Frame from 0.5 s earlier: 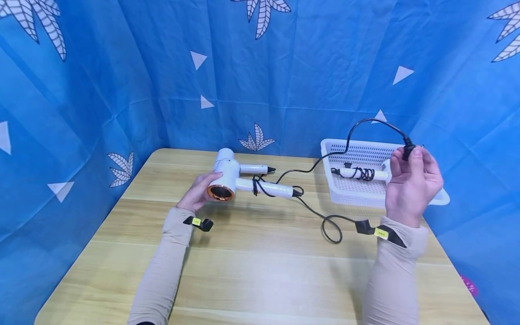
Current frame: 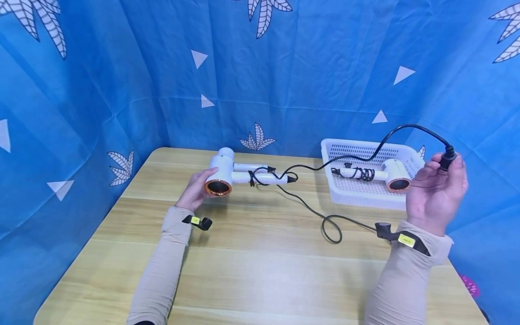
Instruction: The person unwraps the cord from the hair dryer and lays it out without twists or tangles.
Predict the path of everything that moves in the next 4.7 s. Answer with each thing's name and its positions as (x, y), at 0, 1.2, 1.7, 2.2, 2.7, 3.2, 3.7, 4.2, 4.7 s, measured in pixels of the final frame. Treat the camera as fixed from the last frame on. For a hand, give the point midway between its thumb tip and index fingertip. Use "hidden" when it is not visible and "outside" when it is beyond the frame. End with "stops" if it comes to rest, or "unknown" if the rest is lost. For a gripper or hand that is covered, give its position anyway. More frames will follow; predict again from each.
white hair dryer with black cord: (232, 177) (227, 169) (229, 171) (231, 176) (230, 179) (230, 180) (226, 172) stops
left hand: (213, 170) (205, 165) (208, 166) (211, 169) (212, 171) (212, 170) (205, 167) (201, 165) (202, 164)
right hand: (453, 156) (465, 175) (427, 160) (408, 154) (446, 154) (498, 166) (499, 171) (497, 176) (454, 161)

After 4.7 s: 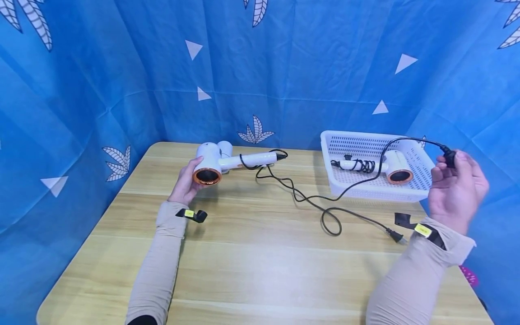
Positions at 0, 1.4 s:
right hand: (456, 152) (414, 122)

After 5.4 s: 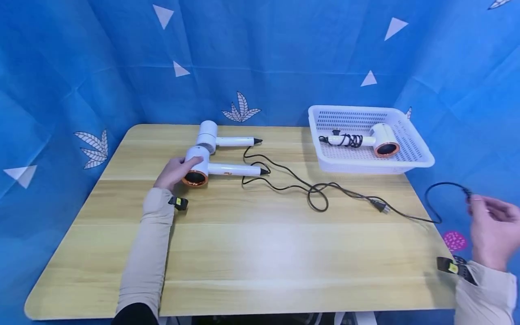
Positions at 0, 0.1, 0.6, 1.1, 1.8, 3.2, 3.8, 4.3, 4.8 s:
white hair dryer with black cord: (209, 168) (209, 168) (211, 168) (214, 168) (214, 166) (220, 169) stops
white hair dryer with black cord: (368, 141) (368, 141) (368, 141) (368, 141) (368, 141) (368, 141) (371, 143) (370, 143) (379, 139)
left hand: (195, 159) (192, 159) (194, 161) (197, 158) (192, 154) (322, 133) (339, 134) (334, 138) (339, 142)

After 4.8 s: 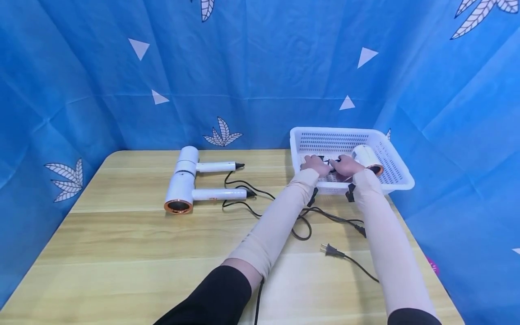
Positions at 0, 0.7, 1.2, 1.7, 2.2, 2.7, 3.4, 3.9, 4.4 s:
white hair dryer with black cord: (359, 159) (356, 157) (353, 156) (348, 158) (337, 151) (305, 141) (247, 164) (210, 187) (199, 201)
left hand: (321, 162) (325, 168) (325, 163) (336, 162) (310, 153) (275, 143) (225, 146) (190, 180) (177, 198)

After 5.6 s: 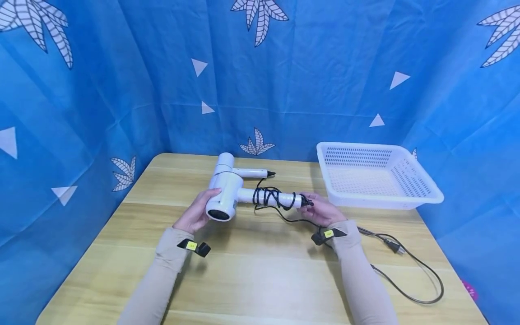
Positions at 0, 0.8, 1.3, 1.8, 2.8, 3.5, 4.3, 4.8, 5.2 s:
right hand: (292, 200) (299, 190) (297, 193) (303, 189) (316, 189) (310, 197) (305, 210) (310, 211) (313, 208)

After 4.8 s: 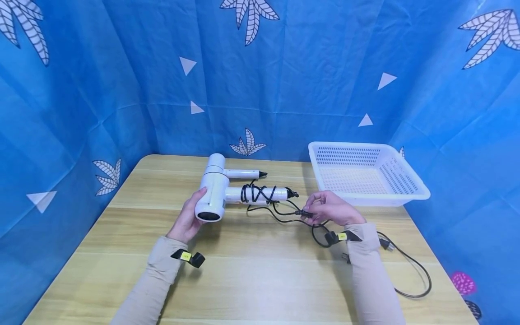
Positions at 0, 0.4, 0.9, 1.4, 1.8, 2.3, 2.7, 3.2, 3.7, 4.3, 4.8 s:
white hair dryer with black cord: (227, 195) (228, 196) (230, 198) (233, 200) (235, 200) (236, 201) (235, 201) (234, 199) stops
left hand: (205, 192) (205, 193) (208, 194) (211, 196) (213, 198) (213, 199) (213, 199) (211, 197) stops
right hand: (303, 211) (306, 208) (313, 202) (320, 190) (323, 187) (326, 183) (328, 184) (327, 192) (325, 204) (320, 216) (319, 218)

